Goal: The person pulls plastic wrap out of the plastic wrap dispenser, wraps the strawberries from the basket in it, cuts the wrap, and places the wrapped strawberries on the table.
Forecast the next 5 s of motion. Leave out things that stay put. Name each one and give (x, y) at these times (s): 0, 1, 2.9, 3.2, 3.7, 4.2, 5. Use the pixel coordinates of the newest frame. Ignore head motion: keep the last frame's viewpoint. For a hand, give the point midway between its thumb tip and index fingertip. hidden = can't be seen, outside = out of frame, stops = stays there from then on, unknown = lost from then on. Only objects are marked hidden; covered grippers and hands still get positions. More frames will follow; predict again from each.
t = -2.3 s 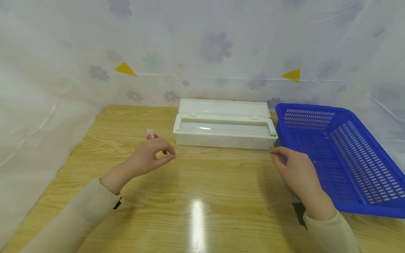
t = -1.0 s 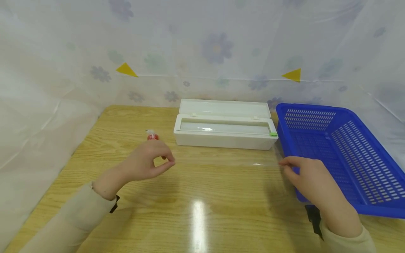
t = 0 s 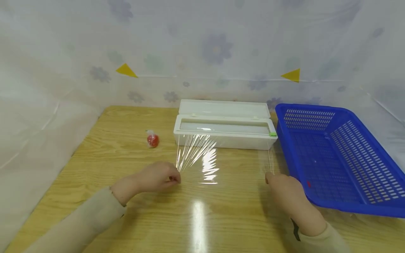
red strawberry: (309, 184) (309, 184) hidden hidden hidden (315, 157) hidden

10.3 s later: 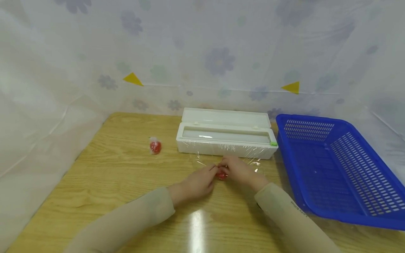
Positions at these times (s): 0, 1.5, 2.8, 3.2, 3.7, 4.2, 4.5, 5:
red strawberry: (221, 174) (222, 171) (223, 169) (224, 168) (223, 165) (222, 161) stops
left hand: (219, 175) (222, 172) (222, 170) (224, 165) (223, 161) (222, 156) (222, 156) (217, 153)
right hand: (221, 169) (236, 167) (232, 171) (231, 170) (232, 162) (231, 159) (222, 161) (223, 160)

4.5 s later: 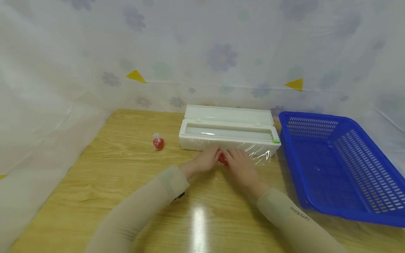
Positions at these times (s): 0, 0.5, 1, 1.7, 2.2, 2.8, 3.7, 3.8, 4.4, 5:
red strawberry: (223, 159) (224, 158) (225, 155) (227, 151) (227, 153) (226, 154) stops
left hand: (225, 153) (220, 150) (217, 152) stops
right hand: (224, 158) (226, 157) (227, 155) (237, 154) (236, 157) (237, 158) (269, 149) stops

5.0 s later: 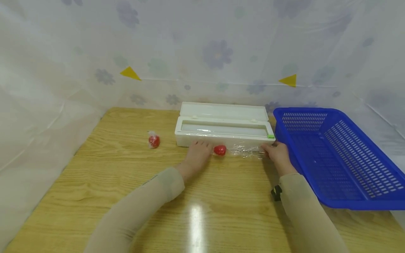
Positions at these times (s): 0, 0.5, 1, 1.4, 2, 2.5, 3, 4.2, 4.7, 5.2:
clear plastic wrap sheet: (225, 145) (226, 145) (222, 143) (222, 145) (222, 145) (222, 145) (223, 145) (243, 146) (232, 146) (231, 146)
green slide cutter: (271, 136) (271, 136) (271, 136) (271, 136) (271, 137) (268, 137) (266, 137) (246, 135) (233, 134) (231, 135)
left hand: (212, 150) (221, 147) (259, 134) (271, 137) (271, 136) (269, 136) (265, 136) (247, 134) (236, 133) (232, 133)

